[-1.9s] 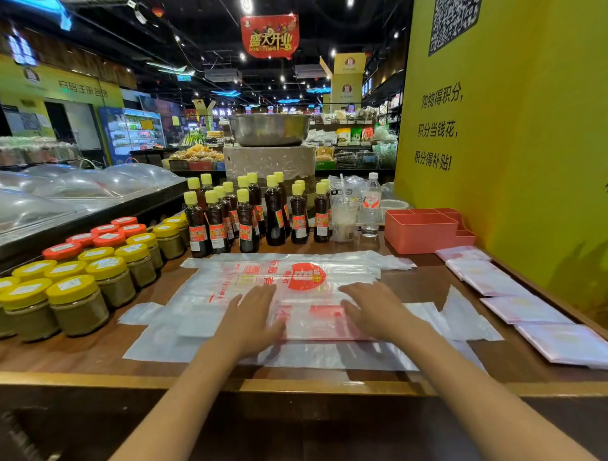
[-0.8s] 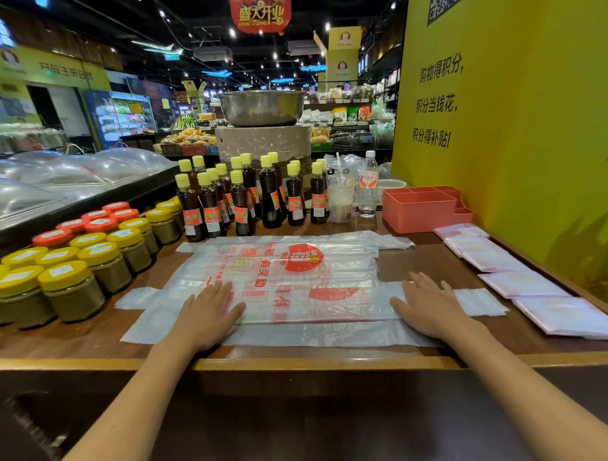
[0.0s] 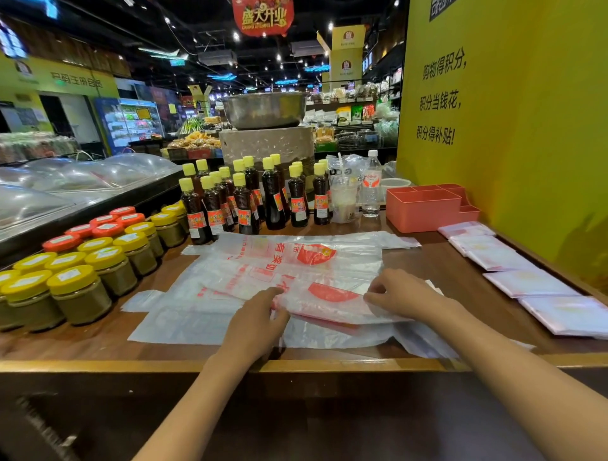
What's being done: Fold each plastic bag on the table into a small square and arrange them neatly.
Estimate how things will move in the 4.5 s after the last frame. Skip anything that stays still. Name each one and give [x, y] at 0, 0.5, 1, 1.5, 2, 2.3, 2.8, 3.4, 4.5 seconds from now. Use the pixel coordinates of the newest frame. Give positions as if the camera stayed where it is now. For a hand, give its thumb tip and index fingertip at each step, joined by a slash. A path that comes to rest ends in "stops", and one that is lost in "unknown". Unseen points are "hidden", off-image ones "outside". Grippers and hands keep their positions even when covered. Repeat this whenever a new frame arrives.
translucent plastic bag with red print: [318, 299] [322, 315] [310, 314] [322, 293] [320, 302] [321, 305] [323, 300] [314, 284] [323, 284]
left hand: [288, 303]/[284, 283] [260, 288]/[247, 279] [275, 274]/[274, 247] [297, 259]/[307, 225] [298, 294]/[306, 278] [297, 337]/[318, 316] [310, 328]/[320, 308] [307, 312]/[302, 302] [316, 321]/[326, 303]
right hand: [368, 295]/[377, 308] [343, 309]/[338, 307] [317, 308]/[314, 304] [330, 299]/[325, 290] [327, 287]/[333, 277] [350, 301]/[334, 294] [341, 326]/[328, 310] [335, 309]/[336, 300] [329, 293]/[329, 268]

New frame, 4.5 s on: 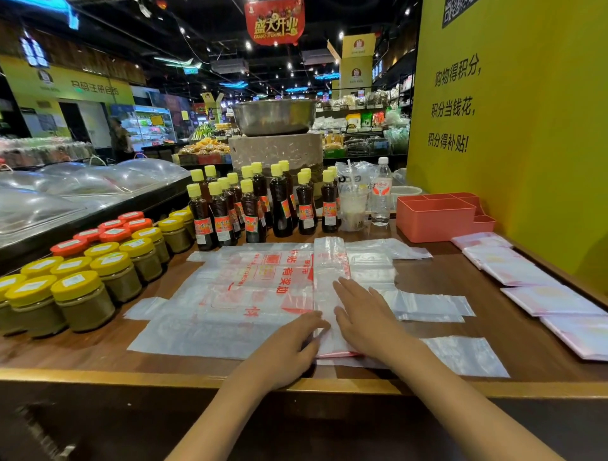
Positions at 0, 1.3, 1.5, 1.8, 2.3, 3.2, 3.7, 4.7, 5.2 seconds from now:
translucent plastic bag with red print: [331, 297] [336, 296] [338, 295] [340, 290] [335, 296] [333, 309] [328, 307] [322, 303] [326, 290]
left hand: [322, 336]/[333, 316] [340, 339]/[338, 303] [341, 340]/[339, 307] [320, 314]/[323, 310] [319, 308]/[319, 311] [318, 313]/[317, 297] [319, 316]/[321, 289] [337, 342]/[323, 296] [330, 311]/[326, 290]
right hand: [337, 306]/[336, 279] [366, 314]/[348, 293] [366, 317]/[342, 303] [362, 312]/[343, 313] [348, 305]/[344, 294] [351, 313]/[346, 295] [347, 320]/[336, 295] [332, 310]/[326, 291] [359, 312]/[334, 288]

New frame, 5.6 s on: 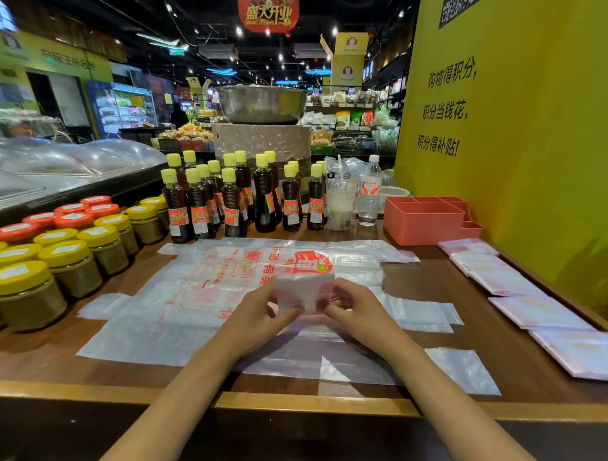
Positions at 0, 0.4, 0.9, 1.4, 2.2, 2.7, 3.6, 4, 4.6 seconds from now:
translucent plastic bag with red print: [303, 293] [302, 292] [312, 313] [307, 322] [322, 319] [368, 290] [428, 276] [436, 264] [417, 247]
left hand: [303, 305]/[298, 283] [296, 304]/[283, 271] [299, 313]/[295, 307] [298, 315]/[305, 290] [311, 314]/[302, 289] [344, 294]/[338, 278] [396, 265]/[402, 254] [382, 262]/[386, 254] [376, 263]/[379, 254]
right hand: [321, 303]/[314, 289] [319, 301]/[321, 280] [325, 299]/[324, 289] [312, 313]/[311, 289] [333, 295]/[338, 289] [395, 288]/[396, 268] [440, 270]/[432, 269] [426, 282]/[423, 277] [417, 261]/[412, 260]

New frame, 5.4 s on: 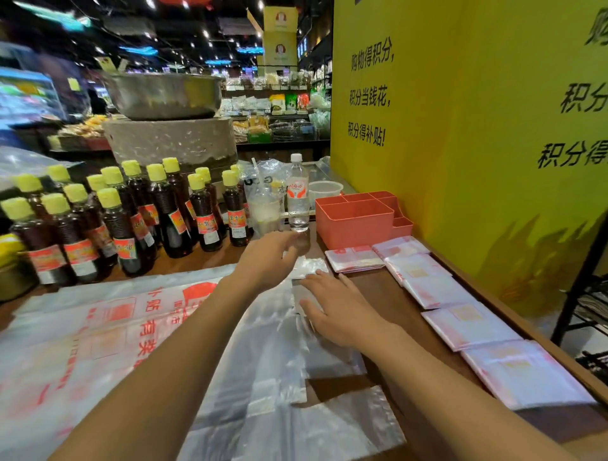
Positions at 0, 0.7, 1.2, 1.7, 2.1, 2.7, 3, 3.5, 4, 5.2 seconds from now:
translucent plastic bag with red print: [171, 328] [166, 347] [175, 369] [186, 419] [174, 392] [193, 384] [188, 395] [186, 404] [178, 413] [205, 399]
left hand: [292, 246]/[298, 234] [160, 433]/[160, 365] [122, 443]/[147, 406] outside/[96, 456] [132, 441]/[143, 381] [138, 454]/[130, 389] outside/[93, 395] outside/[102, 424] [48, 448]/[59, 411] [158, 441]/[155, 369]
right hand: [303, 295]/[298, 275] [222, 381]/[226, 340] [269, 393]/[266, 398] [270, 415]/[268, 420] [187, 434]/[172, 390] [249, 424]/[256, 369] [286, 399]/[295, 348] [290, 428]/[273, 381] [284, 390]/[272, 372] [296, 377]/[320, 337]

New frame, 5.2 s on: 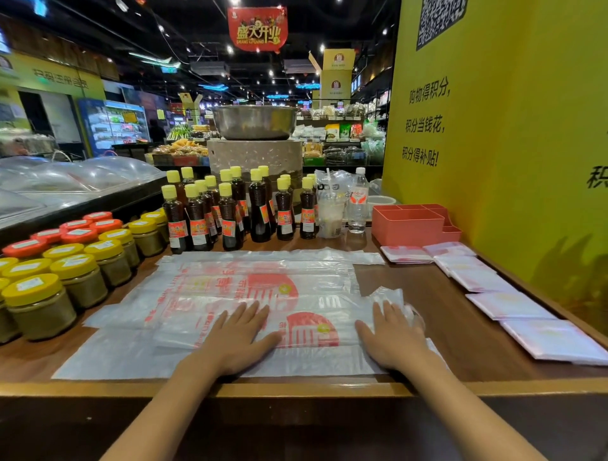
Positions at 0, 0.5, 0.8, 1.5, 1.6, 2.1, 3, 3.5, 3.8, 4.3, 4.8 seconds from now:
translucent plastic bag with red print: [293, 328] [292, 327] [292, 330] [273, 332] [269, 333] [255, 318] [253, 329] [254, 325] [264, 324] [287, 325] [310, 327]
left hand: [275, 331]/[261, 301] [267, 345]/[258, 301] [260, 346]/[261, 304] [202, 329]/[223, 307] [192, 329]/[210, 315] [205, 311]/[211, 279] [179, 333]/[173, 309] [223, 340]/[220, 306] [227, 321]/[227, 303] [254, 295]/[251, 279] [291, 295]/[300, 281]
right hand: [362, 318]/[379, 298] [355, 330]/[352, 293] [354, 342]/[350, 300] [346, 329]/[349, 334] [336, 329]/[340, 335] [318, 306]/[308, 287] [317, 323]/[322, 300] [309, 317]/[305, 295] [306, 319]/[305, 309] [309, 341]/[312, 320] [319, 317]/[321, 303]

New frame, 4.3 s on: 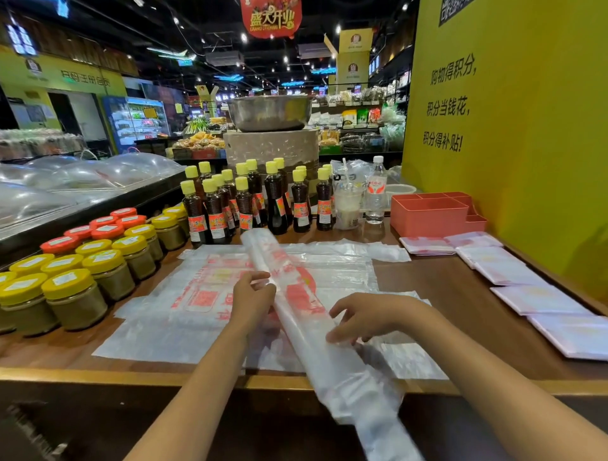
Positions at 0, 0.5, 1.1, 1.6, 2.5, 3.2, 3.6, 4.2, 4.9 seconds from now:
translucent plastic bag with red print: [304, 318] [327, 320] [323, 325] [317, 319] [314, 291] [316, 285] [317, 287] [320, 286] [322, 288]
left hand: [271, 289]/[268, 273] [308, 289]/[316, 275] [301, 360]/[317, 335] [298, 342]/[313, 328] [302, 309]/[296, 327] [306, 315]/[312, 306] [308, 317]/[315, 309] [313, 316]/[314, 302] [325, 325]/[329, 287]
right hand: [326, 335]/[328, 314] [336, 312]/[337, 297] [339, 331]/[327, 311] [336, 341]/[326, 335] [331, 306]/[326, 305] [329, 311]/[312, 297] [320, 285]/[312, 270] [321, 310]/[324, 284] [337, 315]/[330, 285]

